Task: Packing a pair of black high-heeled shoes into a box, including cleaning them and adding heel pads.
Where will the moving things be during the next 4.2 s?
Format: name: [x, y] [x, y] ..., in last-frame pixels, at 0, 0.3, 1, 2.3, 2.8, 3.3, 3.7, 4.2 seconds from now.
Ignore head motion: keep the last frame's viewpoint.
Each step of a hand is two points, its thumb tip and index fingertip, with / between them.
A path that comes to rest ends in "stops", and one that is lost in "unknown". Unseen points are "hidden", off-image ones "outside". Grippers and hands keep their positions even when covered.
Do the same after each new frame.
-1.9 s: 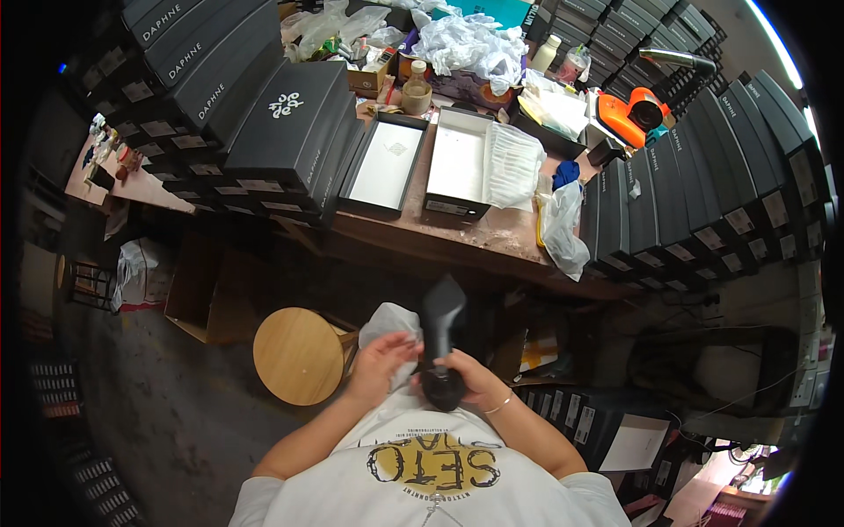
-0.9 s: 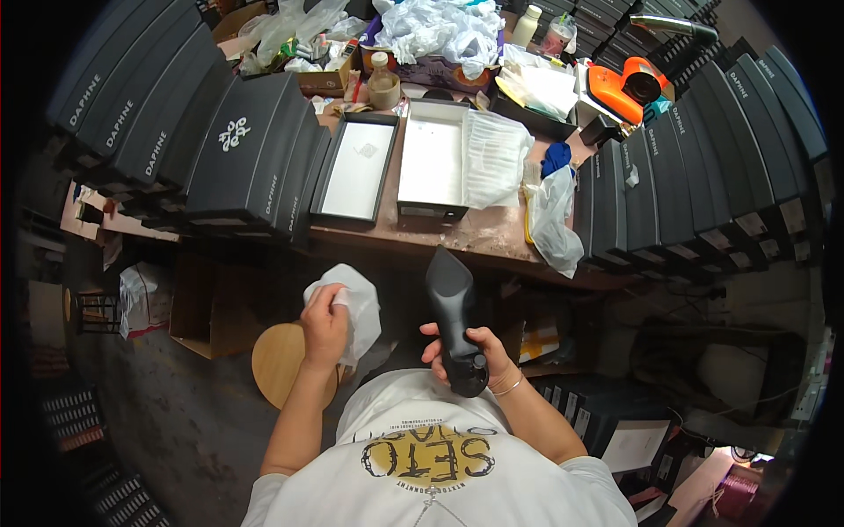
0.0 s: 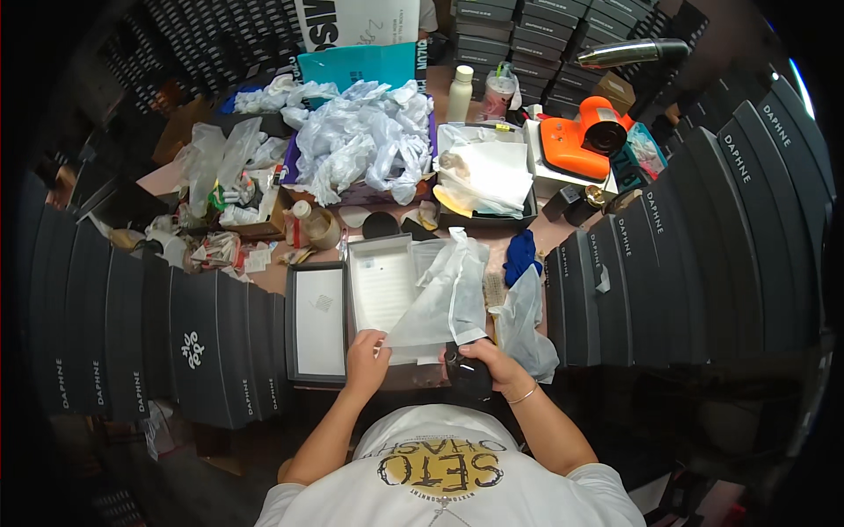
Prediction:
black high-heeled shoe: [466, 336] [447, 335] [516, 324] hidden hidden [485, 274] stops
white translucent shoe bag: [446, 296] [445, 280] [512, 325] [475, 261] stops
white ribbed wrapping sheet: [429, 263] [429, 263] [429, 263] [472, 249] [375, 214] [378, 184] [404, 178] [414, 244]
dark shoebox with white interior: [384, 292] [384, 292] [384, 292] [384, 292] [384, 292] [401, 299] [451, 317] [413, 363]
left hand: [386, 346]/[385, 335] [439, 317]/[446, 306] [491, 400]/[509, 393] [436, 195]/[440, 181] [256, 262]/[259, 256] [255, 217]/[257, 208] [266, 247]/[267, 232] [279, 322]/[284, 316]
right hand: [460, 348]/[442, 355] [432, 381]/[429, 374] [500, 323]/[502, 311] [502, 346]/[506, 327] [459, 292]/[474, 270] [434, 369]/[422, 345] [500, 375]/[483, 347] [420, 403]/[421, 393]

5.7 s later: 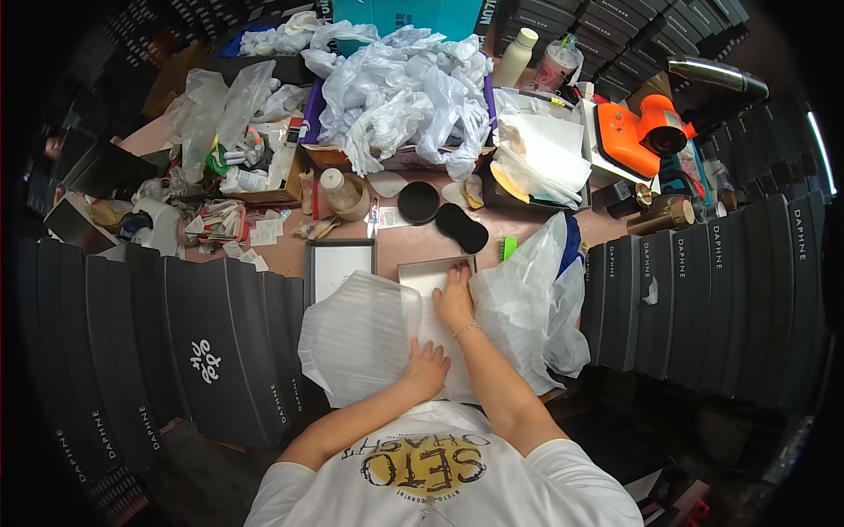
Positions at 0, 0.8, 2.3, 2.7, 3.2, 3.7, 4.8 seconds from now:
black high-heeled shoe: [538, 263] [538, 263] [538, 263] [538, 263] [538, 263] [538, 263] [360, 378]
white translucent shoe bag: [541, 257] [541, 257] [541, 257] [541, 257] [541, 257] [541, 257] [359, 377]
shoe wrapped in white bag: [567, 327] [567, 327] [427, 300] [403, 293] [404, 295] [404, 295] hidden
white ribbed wrapping sheet: [425, 336] [437, 307] [396, 318] [389, 309] [438, 304] [462, 310] [489, 311]
left hand: [440, 386]/[445, 357] [449, 345]/[448, 309] [360, 345]/[320, 321] [384, 356]/[385, 347] [423, 335]/[424, 311] [436, 346]/[437, 328] [341, 341]/[359, 324]
right hand: [437, 290]/[454, 266] [525, 400]/[534, 382] [435, 340]/[443, 329] [405, 338]/[411, 323] [484, 286]/[485, 280] [512, 318]/[508, 298] [452, 381]/[426, 358]

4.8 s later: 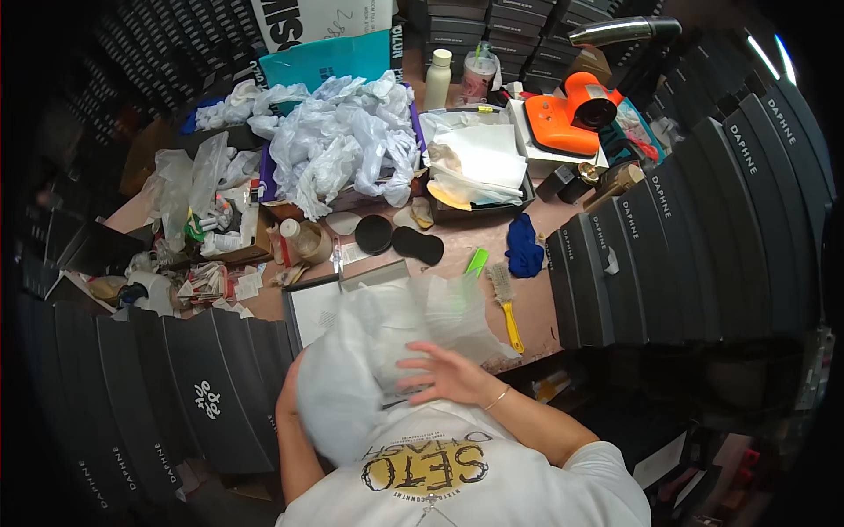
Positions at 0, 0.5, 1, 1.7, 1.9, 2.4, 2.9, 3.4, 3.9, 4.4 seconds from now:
black high-heeled shoe: [339, 393] [387, 324] [387, 336] hidden hidden hidden hidden hidden hidden hidden
white translucent shoe bag: [339, 393] [386, 320] [378, 330] stops
white ribbed wrapping sheet: [442, 316] [442, 316] [425, 393] [445, 329] stops
small white paper slip: hidden hidden [436, 304] [372, 321] hidden hidden hidden hidden hidden hidden
white printed label card: [351, 253] [351, 253] [351, 253] hidden hidden hidden [380, 326] [388, 328] stops
small blue and white sachet: hidden hidden hidden hidden hidden hidden [352, 265] [356, 264] [400, 348] [400, 348]
left hand: [322, 366]/[337, 349] [417, 339]/[390, 319] [418, 374]/[402, 350] [358, 258]/[357, 249] [357, 252]/[356, 244] [360, 260]/[359, 258] [387, 338]/[377, 325] [367, 356]/[357, 344] [380, 351]/[363, 341] [287, 356]/[273, 336]
right hand: [423, 384]/[398, 368] [452, 382]/[441, 372] [432, 329]/[427, 328] [379, 326]/[379, 313] [389, 350]/[380, 330] [368, 245]/[368, 245] [359, 268]/[360, 257] [358, 268]/[357, 262] [414, 269]/[412, 260] [323, 221]/[321, 213]

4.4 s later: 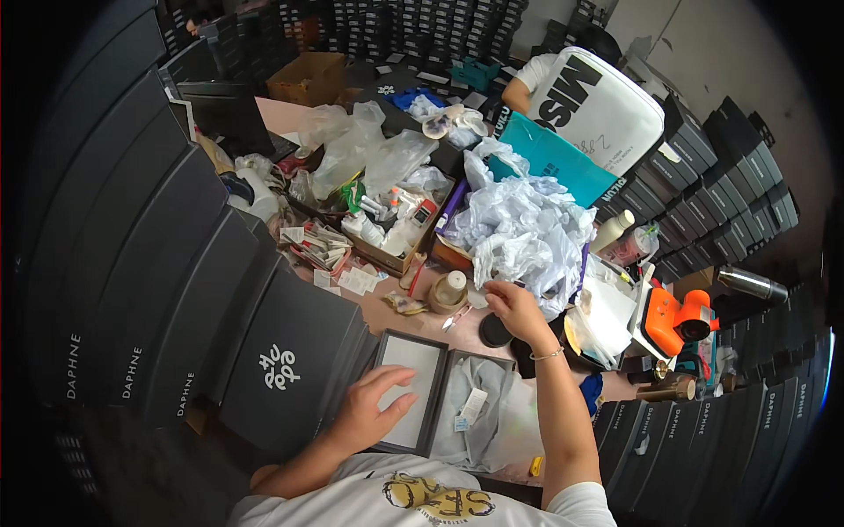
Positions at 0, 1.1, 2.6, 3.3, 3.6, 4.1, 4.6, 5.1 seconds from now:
small clear bottle with green label: hidden hidden [518, 410] [519, 393] [497, 357] [489, 337] [468, 369] [478, 386]
small black bottle cap: hidden hidden hidden [538, 389] [519, 352] [507, 330] [499, 321] [547, 364]
left hand: [412, 396]/[411, 372] [343, 329]/[343, 314] [523, 422]/[524, 393] [509, 389]/[522, 383] [486, 340]/[499, 356] [474, 319]/[484, 329] [462, 345]/[469, 360] [477, 362]/[482, 376]
right hand: [489, 297]/[487, 286] [403, 248]/[406, 249] [535, 415]/[543, 399] [530, 396]/[538, 385] [516, 362]/[519, 348] [512, 336]/[510, 321] [501, 329]/[501, 321] [552, 362]/[548, 361]

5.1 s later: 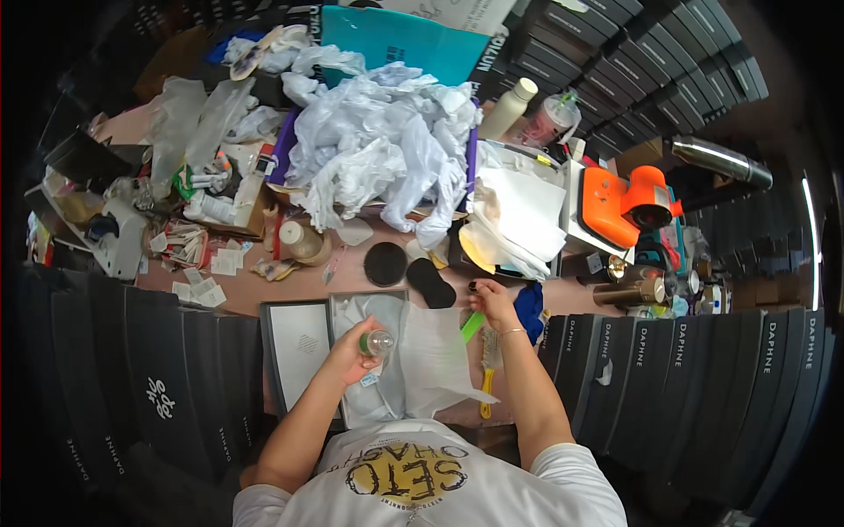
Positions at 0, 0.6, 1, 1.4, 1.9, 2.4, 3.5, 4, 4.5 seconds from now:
small clear bottle with green label: [376, 344] [404, 340] [411, 339] [450, 338] [478, 342] [429, 387] [425, 422] [402, 415] [397, 417]
round black sponge: [385, 263] [385, 263] [385, 263] [390, 263] [393, 262] [375, 372] [370, 395] [376, 399] [373, 403]
left hand: [367, 316]/[378, 331] [393, 314]/[401, 329] [403, 309]/[417, 316] [387, 284]/[377, 236] [402, 291]/[381, 227] [328, 360]/[340, 323] [324, 369]/[380, 364] [346, 384]/[383, 365] [344, 386]/[381, 372]
right hand: [476, 283]/[472, 282] [481, 289]/[482, 287] [412, 356]/[415, 312] [435, 351]/[444, 324] [454, 353]/[464, 319] [426, 382]/[421, 361] [416, 439]/[423, 406] [397, 431]/[406, 411] [386, 436]/[391, 413]

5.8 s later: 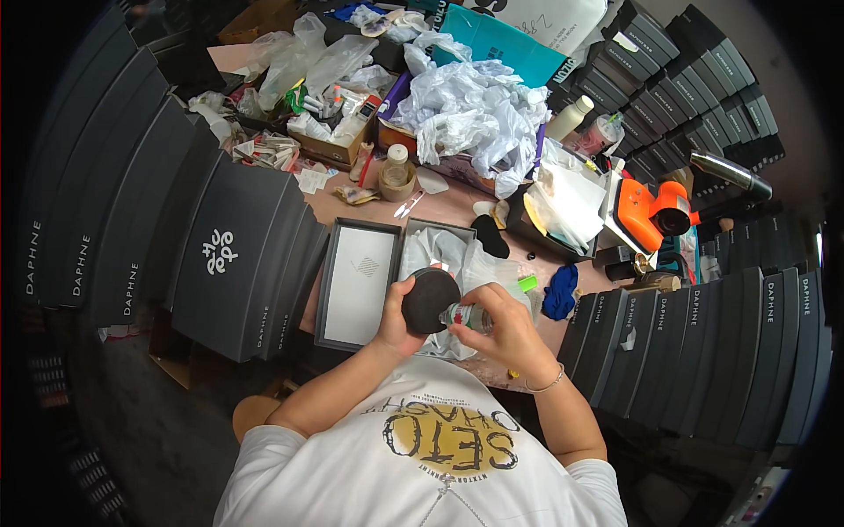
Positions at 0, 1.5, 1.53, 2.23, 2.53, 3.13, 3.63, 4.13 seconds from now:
small clear bottle with green label: [467, 316] [450, 295] [449, 298] [454, 326] [461, 324] [469, 309] [461, 291] [463, 295]
right hand: [457, 331]/[467, 304] [440, 314]/[455, 286] [438, 318]/[453, 290] [450, 338]/[461, 310] [454, 334]/[466, 309] [457, 323]/[470, 299] [449, 304]/[467, 280] [453, 309]/[470, 285]

